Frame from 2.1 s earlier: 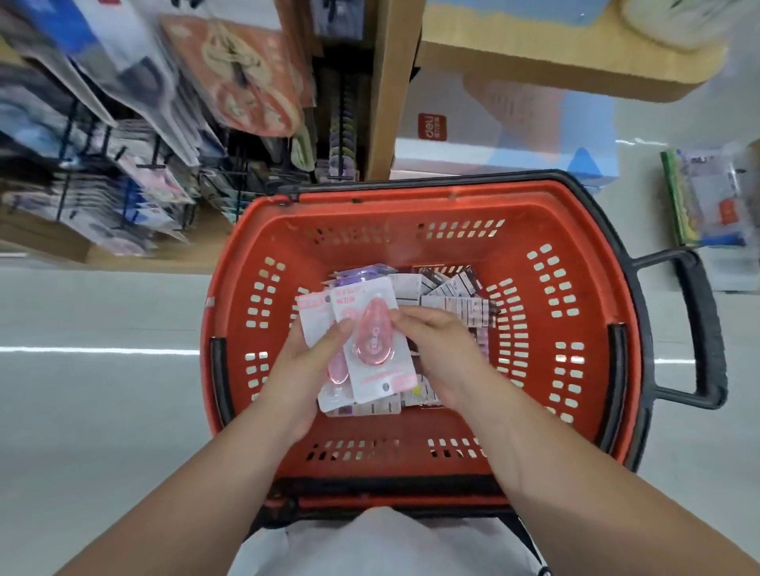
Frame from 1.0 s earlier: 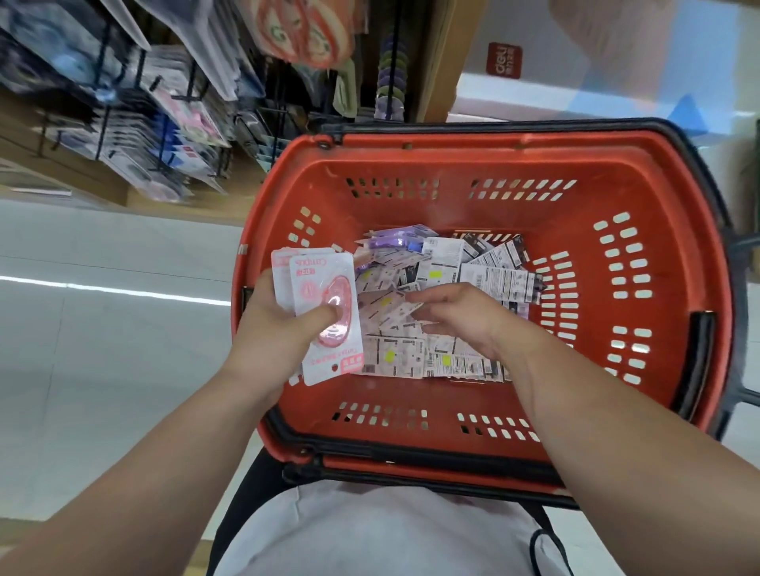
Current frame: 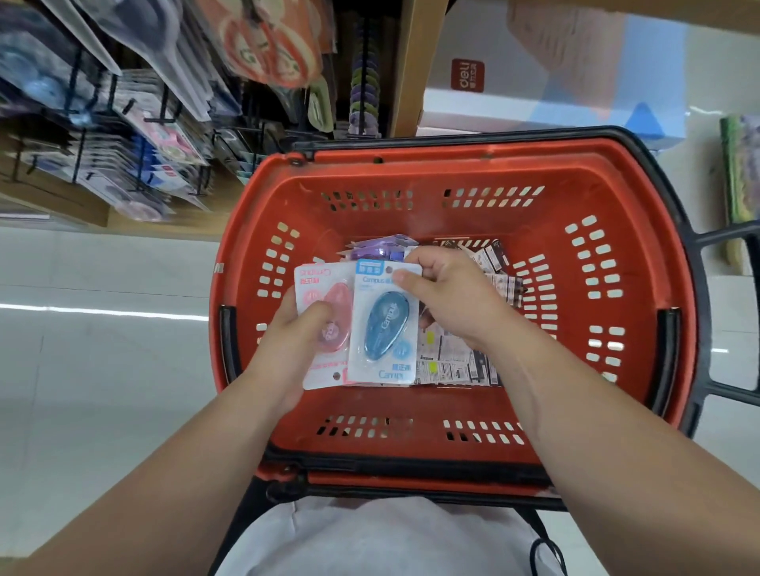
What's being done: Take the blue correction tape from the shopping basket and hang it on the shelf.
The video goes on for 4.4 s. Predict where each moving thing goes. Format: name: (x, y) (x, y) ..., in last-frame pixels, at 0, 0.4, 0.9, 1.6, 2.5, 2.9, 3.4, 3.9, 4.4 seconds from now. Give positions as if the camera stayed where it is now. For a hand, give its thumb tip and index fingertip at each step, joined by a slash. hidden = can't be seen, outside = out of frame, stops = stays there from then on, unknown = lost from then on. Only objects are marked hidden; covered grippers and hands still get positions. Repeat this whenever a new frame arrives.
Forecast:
pink correction tape pack: (325, 323) (356, 315) hidden hidden hidden hidden hidden hidden hidden
blue correction tape pack: (385, 322) (412, 322) (357, 325) (352, 337) (344, 305) hidden hidden hidden hidden
blue correction tape pack: hidden hidden (470, 292) (448, 306) (395, 288) (349, 299) (325, 307) (360, 294) (344, 293)
blue correction tape pack: hidden hidden hidden hidden hidden (424, 258) (420, 265) (410, 273) (403, 285)
left hand: (346, 295)/(340, 281) (378, 279)/(375, 271) (368, 312)/(354, 286) (361, 315)/(336, 295) (381, 273)/(364, 261) (361, 294)/(339, 269) (334, 300)/(309, 275) (371, 282)/(356, 256) (371, 255)/(363, 246)
right hand: (397, 273)/(396, 281) (423, 275)/(421, 279) (449, 322)/(462, 319) (456, 305)/(468, 310) (370, 334)/(400, 259) (395, 287)/(402, 270) (425, 276)/(426, 282) (431, 272)/(415, 278) (404, 274)/(416, 227)

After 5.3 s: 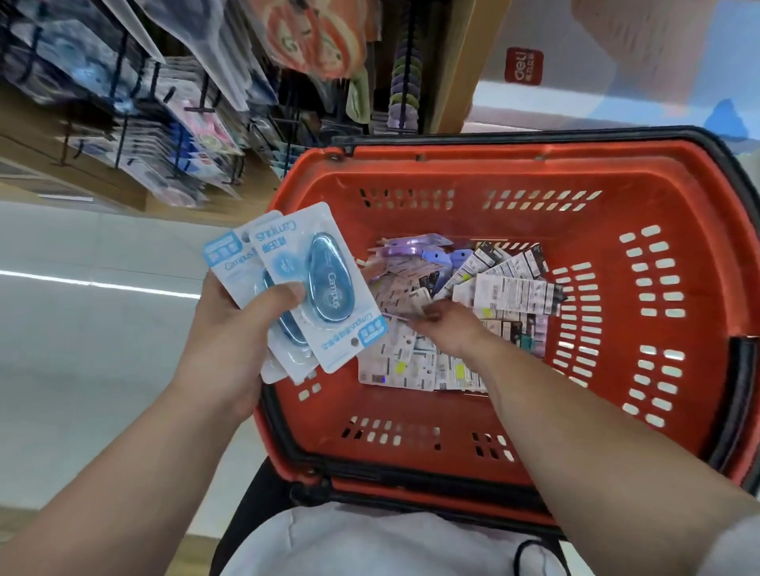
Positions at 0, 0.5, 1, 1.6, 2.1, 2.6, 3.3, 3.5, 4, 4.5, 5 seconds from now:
blue correction tape pack: (255, 291) (250, 307) (342, 323) outside outside hidden hidden hidden hidden hidden hidden
blue correction tape pack: (321, 286) (326, 303) (425, 336) (158, 338) outside hidden hidden hidden hidden hidden hidden
blue correction tape pack: (406, 304) (411, 321) (565, 360) hidden hidden hidden hidden hidden hidden hidden hidden
left hand: (305, 291)/(281, 242) (303, 311)/(280, 259) (392, 320)/(360, 276) (107, 323)/(112, 266) outside unknown
right hand: (407, 317)/(421, 332) (419, 299)/(425, 306) (513, 307)/(482, 304) (184, 313)/(263, 278) outside unknown

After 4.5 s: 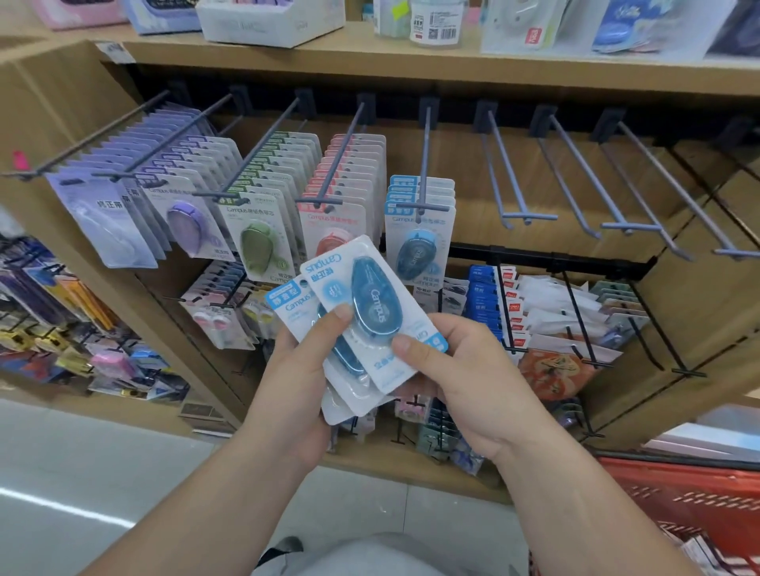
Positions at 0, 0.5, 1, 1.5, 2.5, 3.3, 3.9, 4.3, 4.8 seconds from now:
blue correction tape pack: hidden hidden hidden hidden (331, 375) (327, 356) (324, 345) (356, 339) (427, 285)
blue correction tape pack: (321, 347) (319, 353) (317, 349) (318, 341) (377, 327) (421, 271) (418, 253) (418, 253) hidden
blue correction tape pack: (373, 311) (455, 298) (428, 278) (415, 262) (417, 252) hidden hidden hidden hidden
left hand: (356, 312)/(343, 288) (337, 338)/(318, 302) (328, 336)/(312, 300) (329, 331)/(316, 292) (358, 336)/(355, 309) (348, 344)/(330, 307) (342, 335)/(326, 296) (358, 316)/(345, 291) (330, 316)/(326, 289)
right hand: (393, 343)/(385, 331) (476, 322)/(476, 306) (452, 226)/(430, 232) (436, 215)/(421, 229) (378, 342)/(380, 323) (422, 284)/(431, 276) (418, 284)/(445, 274) (355, 353)/(365, 334) (425, 302)/(437, 286)

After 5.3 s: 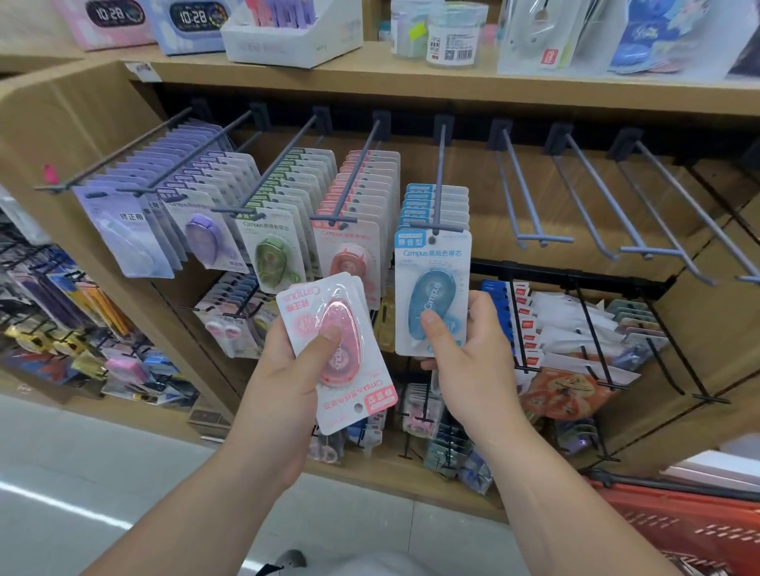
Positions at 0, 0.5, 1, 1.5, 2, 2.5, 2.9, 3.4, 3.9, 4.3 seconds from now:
pink correction tape pack: (338, 353) (340, 345) (347, 344) (303, 308) (258, 297) (229, 274) (258, 261) (302, 256) (303, 241) (303, 241)
pink correction tape pack: hidden hidden hidden (255, 316) (194, 305) (180, 297) (189, 290) (181, 287) (161, 280) (185, 276)
blue correction tape pack: (431, 292) (430, 270) (427, 263) stops
left hand: (333, 323)/(329, 295) (336, 320)/(330, 291) (361, 332)/(327, 290) (309, 327)/(306, 291) (266, 311)/(264, 287) (252, 314)/(251, 279) (259, 310)/(256, 273) (252, 310)/(251, 276) (243, 313)/(250, 270) (264, 312)/(276, 275)
right hand: (427, 309)/(440, 302) (422, 287)/(433, 280) (340, 373)/(365, 348) (338, 329)/(361, 310) (342, 336)/(379, 302) (336, 282)/(329, 274) (335, 248)/(336, 236) (353, 271)/(361, 283) (363, 295)/(388, 293) (271, 320)/(299, 308)

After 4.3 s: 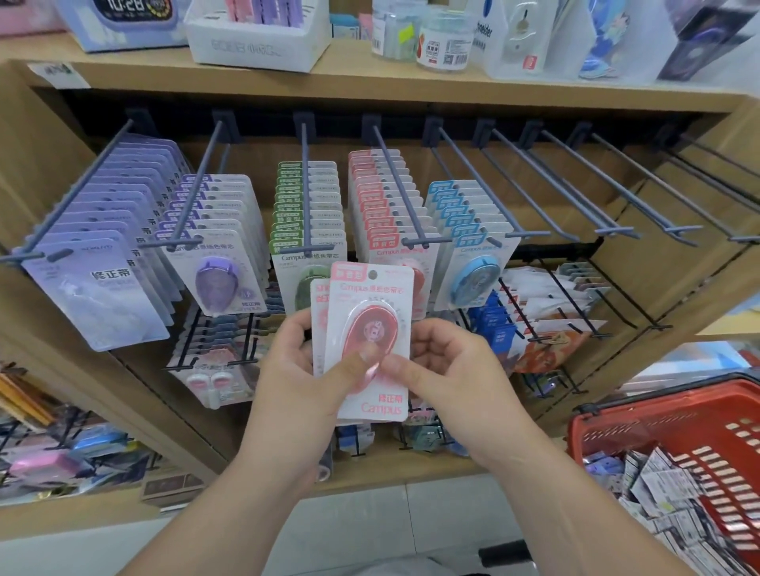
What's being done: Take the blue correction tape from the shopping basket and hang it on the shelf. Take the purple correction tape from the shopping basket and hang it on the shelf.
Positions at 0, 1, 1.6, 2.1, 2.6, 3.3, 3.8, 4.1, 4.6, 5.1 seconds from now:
pink correction tape pack: (369, 342) (418, 303) (413, 295) (402, 275) (402, 275) hidden hidden hidden hidden hidden
pink correction tape pack: (321, 323) (332, 346) (331, 367) (358, 348) (404, 328) (404, 293) (405, 282) (416, 286) hidden hidden
left hand: (381, 354)/(350, 310) (341, 354)/(329, 318) (329, 334)/(299, 287) (343, 335)/(301, 310) (390, 339)/(370, 325) (309, 249)/(322, 238) (314, 257)/(314, 217) (457, 390)/(452, 369) (634, 509)/(592, 455) (666, 554)/(573, 471)
right hand: (385, 361)/(387, 339) (423, 305)/(421, 301) (419, 301)/(425, 296) (395, 363)/(388, 350) (412, 328)/(426, 302) (410, 279)/(421, 281) (420, 297)/(435, 286) (515, 377)/(522, 371) (746, 550)/(755, 552) (683, 540)/(679, 536)

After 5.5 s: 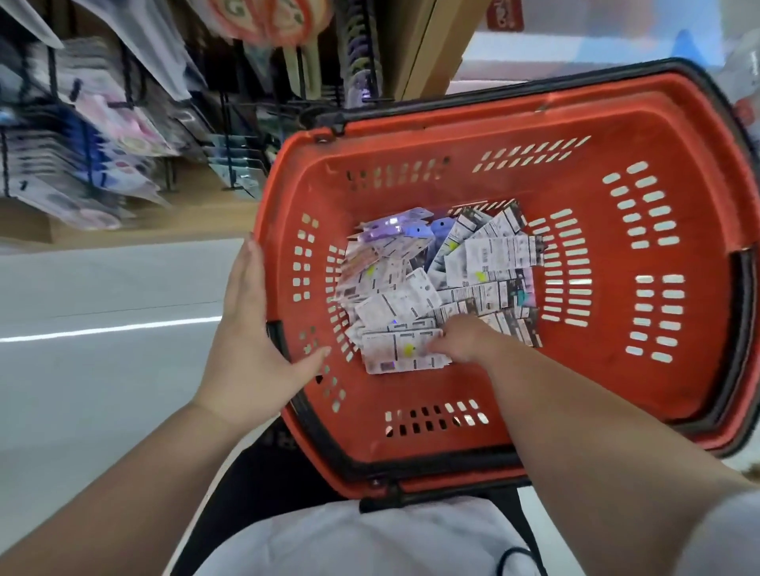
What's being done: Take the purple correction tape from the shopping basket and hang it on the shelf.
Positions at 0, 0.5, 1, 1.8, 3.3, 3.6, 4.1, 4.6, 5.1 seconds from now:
blue correction tape pack: (404, 350) (430, 307) (346, 284) (361, 280) (374, 260) (326, 273) (311, 270) (311, 273) (385, 274)
purple correction tape pack: hidden hidden (403, 257) (449, 278) (392, 272) (343, 282) (329, 279) (329, 282) (398, 283)
purple correction tape pack: hidden hidden hidden hidden (431, 294) (376, 298) (364, 297) (366, 299) (419, 294)
purple correction tape pack: hidden hidden hidden (417, 219) (417, 219) (417, 219) (399, 226) (429, 222) (512, 309)
left hand: (330, 347)/(248, 238) (369, 340)/(287, 246) (364, 302)/(351, 280) (372, 290)/(368, 258) (419, 276)/(404, 263) (391, 304)/(362, 276) (383, 296)/(344, 272) (382, 301)/(346, 276) (454, 314)/(414, 282)
right hand: (421, 350)/(447, 351) (451, 296)/(469, 298) (434, 244)/(431, 243) (471, 251)/(480, 263) (445, 239)/(448, 247) (431, 227)/(427, 225) (417, 227)/(419, 223) (440, 222)/(432, 216) (470, 244)/(468, 246)

